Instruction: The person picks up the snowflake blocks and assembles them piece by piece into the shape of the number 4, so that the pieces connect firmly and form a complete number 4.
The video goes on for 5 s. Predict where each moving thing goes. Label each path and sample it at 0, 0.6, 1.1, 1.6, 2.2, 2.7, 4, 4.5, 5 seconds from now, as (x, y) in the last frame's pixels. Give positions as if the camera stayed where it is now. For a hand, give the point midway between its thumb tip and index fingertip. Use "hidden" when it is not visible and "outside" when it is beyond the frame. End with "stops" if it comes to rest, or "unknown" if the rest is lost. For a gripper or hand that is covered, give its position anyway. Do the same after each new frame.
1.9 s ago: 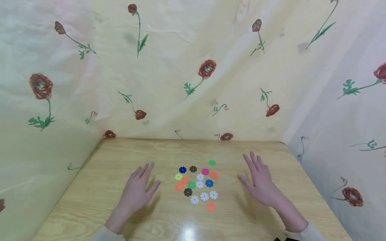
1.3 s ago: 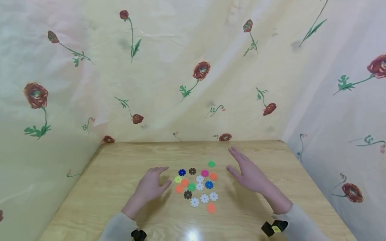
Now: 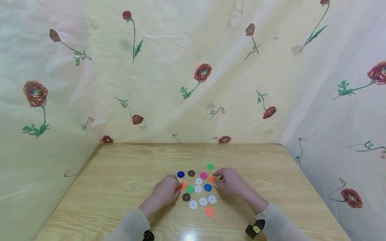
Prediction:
yellow snowflake block: hidden hidden (177, 183) (176, 183) (174, 180) (178, 172) (192, 165) stops
orange snowflake block: (212, 179) (213, 181) (214, 182) (216, 181) (220, 172) (217, 163) (200, 165) (198, 166) (197, 167)
left hand: (187, 190) (182, 186) (180, 185) (180, 184) (182, 183) (185, 174) (198, 166) stops
right hand: (221, 180) (220, 183) (220, 183) (222, 182) (225, 174) (223, 164) (210, 168) stops

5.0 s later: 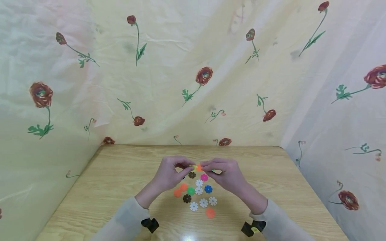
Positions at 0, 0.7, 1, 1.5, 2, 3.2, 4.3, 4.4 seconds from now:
yellow snowflake block: (195, 167) (195, 165) (196, 164) (196, 161) (189, 160) stops
orange snowflake block: (199, 168) (200, 166) (200, 165) (201, 162) (197, 160) (195, 162) stops
right hand: (209, 171) (208, 169) (209, 168) (211, 165) (214, 155) (218, 165) (218, 174) (218, 175)

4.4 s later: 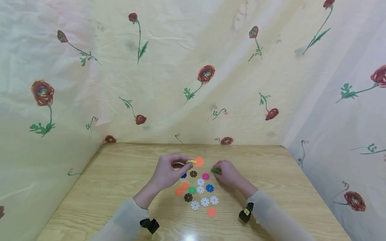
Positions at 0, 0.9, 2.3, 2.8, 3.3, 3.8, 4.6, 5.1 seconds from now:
green snowflake block: (216, 171) (214, 153) (209, 155) (207, 157) (210, 160) stops
right hand: (220, 174) (220, 154) (217, 157) (216, 160) (219, 162) (220, 162) (221, 164) (220, 160)

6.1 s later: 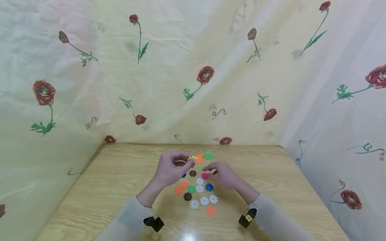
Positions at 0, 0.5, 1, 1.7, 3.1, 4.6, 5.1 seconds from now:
pink snowflake block: (205, 176) (205, 176) (214, 178) (225, 166) (216, 155) stops
right hand: (212, 173) (213, 180) (218, 180) (226, 168) (223, 160) (226, 159) (227, 160)

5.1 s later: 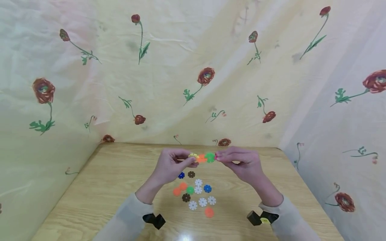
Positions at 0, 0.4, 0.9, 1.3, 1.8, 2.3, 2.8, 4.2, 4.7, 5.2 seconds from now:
orange snowflake block: (201, 159) (201, 158) (201, 160) (196, 160) (193, 161) (196, 160) (202, 161) (195, 160) (196, 161) (197, 162)
green snowflake block: (210, 157) (209, 160) (210, 160) (208, 161) (206, 161) (208, 160) (210, 157) (200, 155) (201, 156) (202, 157)
pink snowflake block: (218, 156) (217, 160) (216, 158) (212, 158) hidden hidden hidden (206, 149) (208, 151) (209, 153)
blue snowflake block: (207, 189) (207, 189) (207, 189) (207, 189) (207, 189) (207, 189) (207, 189) (209, 189) (212, 189) (220, 153)
left hand: (202, 160) (203, 158) (205, 158) (214, 158) (212, 159) (215, 159) (209, 162) (199, 162) stops
right hand: (226, 162) (224, 166) (223, 163) (220, 164) (218, 164) (220, 164) (223, 159) (214, 191) (217, 191) (227, 154)

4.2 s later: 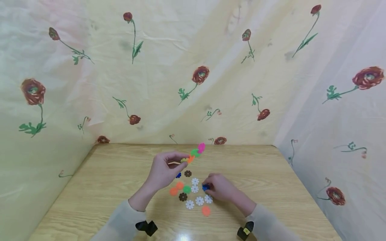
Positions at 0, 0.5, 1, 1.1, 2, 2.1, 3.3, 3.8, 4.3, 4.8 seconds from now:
yellow snowflake block: (185, 160) (185, 161) (186, 161) (186, 161) (188, 161) (186, 160) (182, 165) (181, 164) (183, 161) (176, 154)
orange snowflake block: (191, 159) (192, 160) (193, 161) (193, 161) (195, 161) (194, 160) (187, 166) (187, 165) (190, 161) (182, 155)
green snowflake block: (196, 153) (197, 154) (198, 156) (198, 156) (201, 157) (200, 157) (195, 163) (195, 162) (197, 158) (189, 151)
pink snowflake block: (201, 148) (203, 150) (205, 152) (205, 152) (207, 154) (207, 154) (203, 164) (202, 162) (204, 157) (196, 150)
blue snowflake block: (206, 187) (209, 187) (216, 151) (220, 145) (215, 150) (215, 150) (210, 161) (209, 158) (210, 154) (201, 147)
left hand: (195, 161) (196, 162) (197, 162) (197, 163) (199, 162) (198, 161) (208, 165) (207, 164) (201, 161) (194, 155)
right hand: (210, 189) (213, 189) (223, 152) (226, 145) (223, 150) (223, 150) (218, 162) (217, 159) (219, 154) (211, 187)

